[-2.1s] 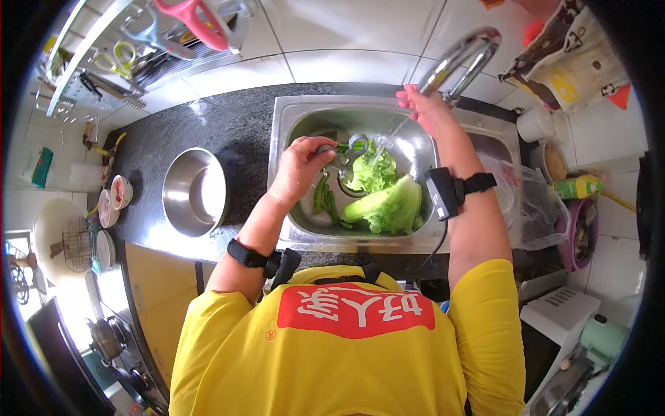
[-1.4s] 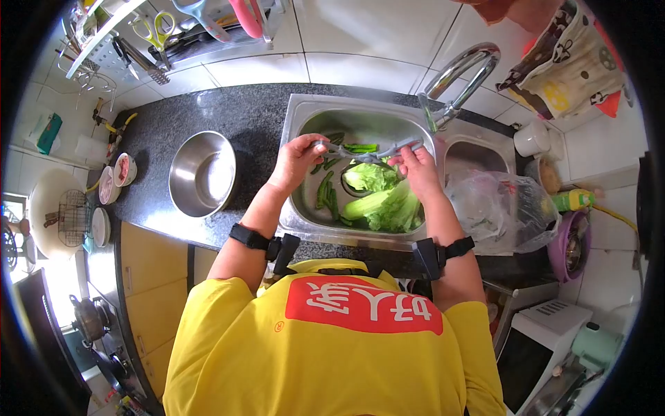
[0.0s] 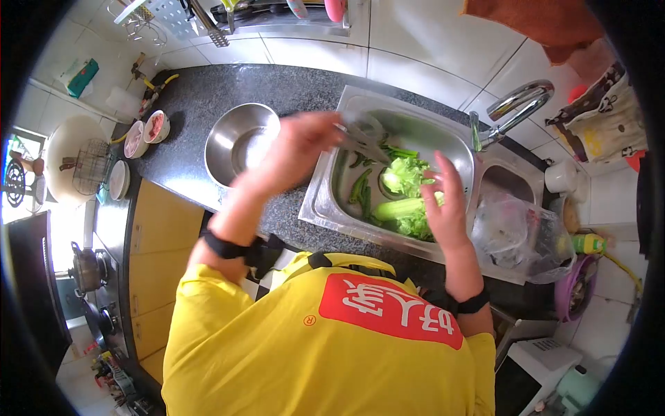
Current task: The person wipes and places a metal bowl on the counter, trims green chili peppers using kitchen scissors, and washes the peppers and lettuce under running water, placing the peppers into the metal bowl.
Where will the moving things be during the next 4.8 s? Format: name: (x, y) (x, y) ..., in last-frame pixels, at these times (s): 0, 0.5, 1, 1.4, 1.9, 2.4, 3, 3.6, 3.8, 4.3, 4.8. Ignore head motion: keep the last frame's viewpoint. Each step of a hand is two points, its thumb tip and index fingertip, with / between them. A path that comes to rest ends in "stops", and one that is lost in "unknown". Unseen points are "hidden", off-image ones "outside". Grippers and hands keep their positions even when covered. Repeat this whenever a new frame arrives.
grey-handled kitchen scissors: (359, 140) (223, 129) (230, 132) (261, 135) (282, 118) stops
small frilly lettuce head: (406, 176) (406, 176) (406, 176) (406, 176) (406, 176) (406, 176) (444, 172) (445, 171) (440, 168) stops
left hand: (336, 137)/(342, 120) (209, 111)/(212, 107) (228, 106)/(229, 103) (287, 165)/(278, 153) (315, 138)/(316, 115) (387, 184)/(401, 154) (436, 193)/(428, 163) (425, 185)/(426, 165) (419, 171)/(420, 170) (415, 175)/(414, 173) (434, 149)/(434, 152)
right hand: (425, 186)/(439, 155) (409, 203)/(411, 187) (406, 206)/(410, 195) (438, 169)/(447, 157) (466, 129)/(480, 119) (466, 141)/(476, 125) (468, 136)/(479, 118) (465, 143)/(478, 127) (469, 137)/(481, 123) (470, 134)/(477, 120) (463, 142)/(471, 133)

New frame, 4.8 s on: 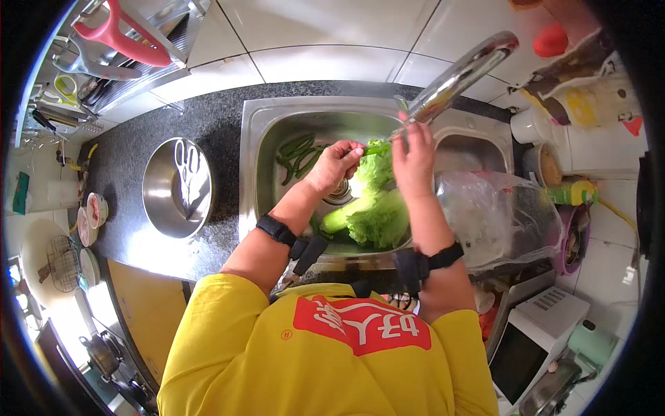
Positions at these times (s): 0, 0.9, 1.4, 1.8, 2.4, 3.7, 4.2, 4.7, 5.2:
bunch of green chili peppers: (335, 150) (335, 150) (335, 150) (338, 153) (384, 142) (369, 163) (368, 165) (373, 167) (374, 148)
left hand: (361, 151)/(364, 153) (377, 132)/(387, 134) (363, 149)/(362, 145) (321, 156)/(328, 147) (368, 142)/(376, 153) (365, 137)/(384, 148) (366, 140)/(370, 143) (370, 143)/(378, 151) (378, 147)/(378, 133)
right hand: (395, 135)/(402, 121) (383, 129)/(365, 140) (375, 131)/(372, 145) (369, 146)/(370, 154) (372, 139)/(365, 138) (378, 139)/(364, 160) (374, 136)/(361, 149) (378, 137)/(363, 162) (389, 139)/(377, 171)

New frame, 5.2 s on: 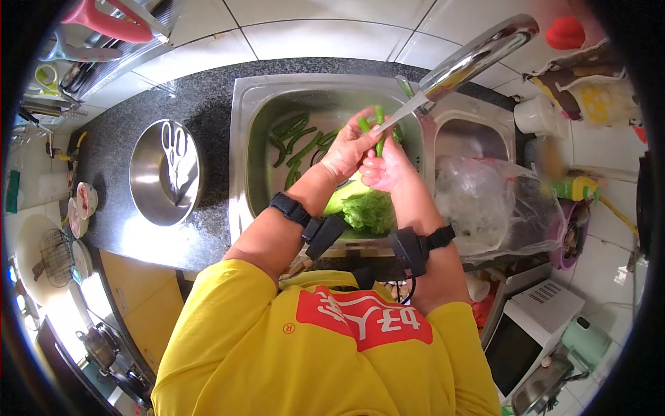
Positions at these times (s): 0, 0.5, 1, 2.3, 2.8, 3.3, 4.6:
bunch of green chili peppers: (374, 129) (328, 122) (309, 161) (169, 180) stops
bunch of green chili peppers: (315, 145) (315, 145) (315, 145) (362, 139) (369, 135) (365, 129) (358, 121)
left hand: (378, 128)/(378, 113) (337, 130)/(326, 120) (301, 172)/(301, 164) (306, 157)/(303, 147) (354, 128)/(363, 146) (371, 147)/(364, 131) (357, 125)/(366, 128)
right hand: (390, 120)/(377, 154) (353, 162)/(353, 162) (336, 151)/(332, 131) (367, 122)/(353, 142) (368, 128)/(360, 124) (343, 132)/(345, 126) (370, 121)/(366, 116)

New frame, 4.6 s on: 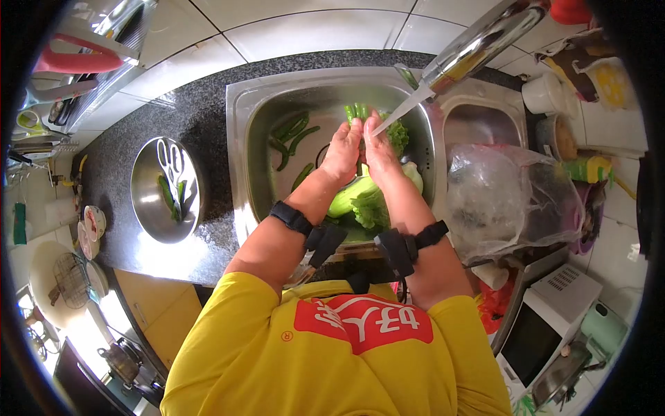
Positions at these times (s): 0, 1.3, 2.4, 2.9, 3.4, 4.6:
bunch of green chili peppers: (359, 116) (334, 145) (161, 186) (166, 194) stops
bunch of long green chili peppers: (302, 178) (302, 178) (302, 178) (287, 175) (393, 160) (381, 163)
left hand: (359, 121)/(368, 123) (342, 124)/(345, 129) (165, 186)/(144, 175) (275, 187)/(272, 175) (369, 138)/(373, 135) (369, 126)/(376, 118)
right hand: (371, 116)/(367, 110) (339, 152)/(332, 154) (303, 178)/(312, 167) (294, 179)/(302, 172) (386, 123)/(385, 124) (365, 128)/(363, 127)

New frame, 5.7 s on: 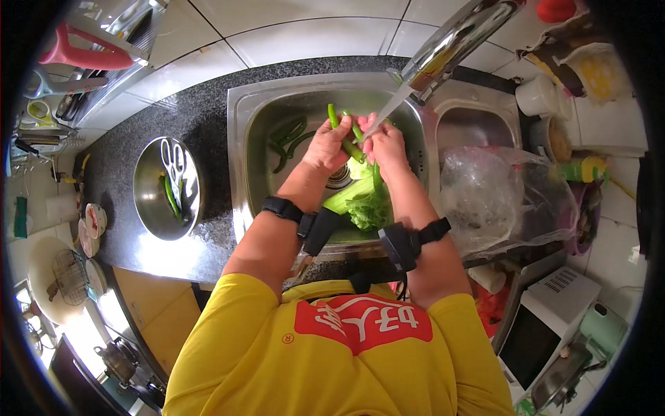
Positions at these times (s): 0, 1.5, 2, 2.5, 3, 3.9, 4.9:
bunch of long green chili peppers: (354, 141) (355, 151) (346, 142) (348, 127) (351, 138) (336, 146) (156, 184)
left hand: (348, 117)/(356, 118) (365, 141)/(365, 149) (347, 121)/(357, 132) (349, 117)/(358, 117) (358, 118)/(365, 115) (331, 154)/(328, 143) (157, 189)/(147, 180)
right hand: (370, 115)/(363, 131) (368, 108)/(363, 112) (359, 113)/(351, 120) (360, 126)/(360, 115) (360, 117)/(358, 101) (340, 159)/(339, 158) (291, 130)/(309, 136)

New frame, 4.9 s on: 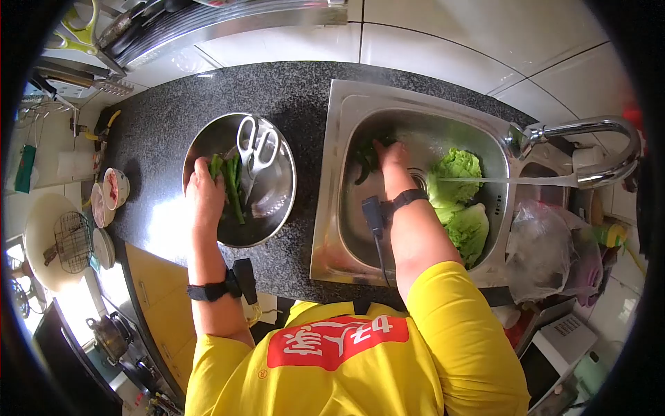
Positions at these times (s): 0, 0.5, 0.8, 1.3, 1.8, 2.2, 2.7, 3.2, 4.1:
bunch of dark green chili peppers: (374, 149) (379, 158) (411, 175) (384, 165) (474, 191) (473, 201) (473, 175) (473, 183) (424, 189)
left hand: (219, 176)/(206, 161) (268, 186)/(262, 169) (388, 197)/(385, 189) (370, 189)/(369, 187) (473, 165)/(475, 173) (481, 176)/(480, 182) (470, 161)/(476, 168) (470, 151)/(474, 167) (412, 197)/(410, 185)
right hand: (375, 140)/(389, 150) (374, 166)/(386, 159) (400, 174)/(399, 173) (375, 175)/(382, 172) (477, 167)/(467, 173) (483, 166)/(462, 172) (475, 159)/(464, 171) (478, 169)/(466, 168) (440, 174)/(438, 173)

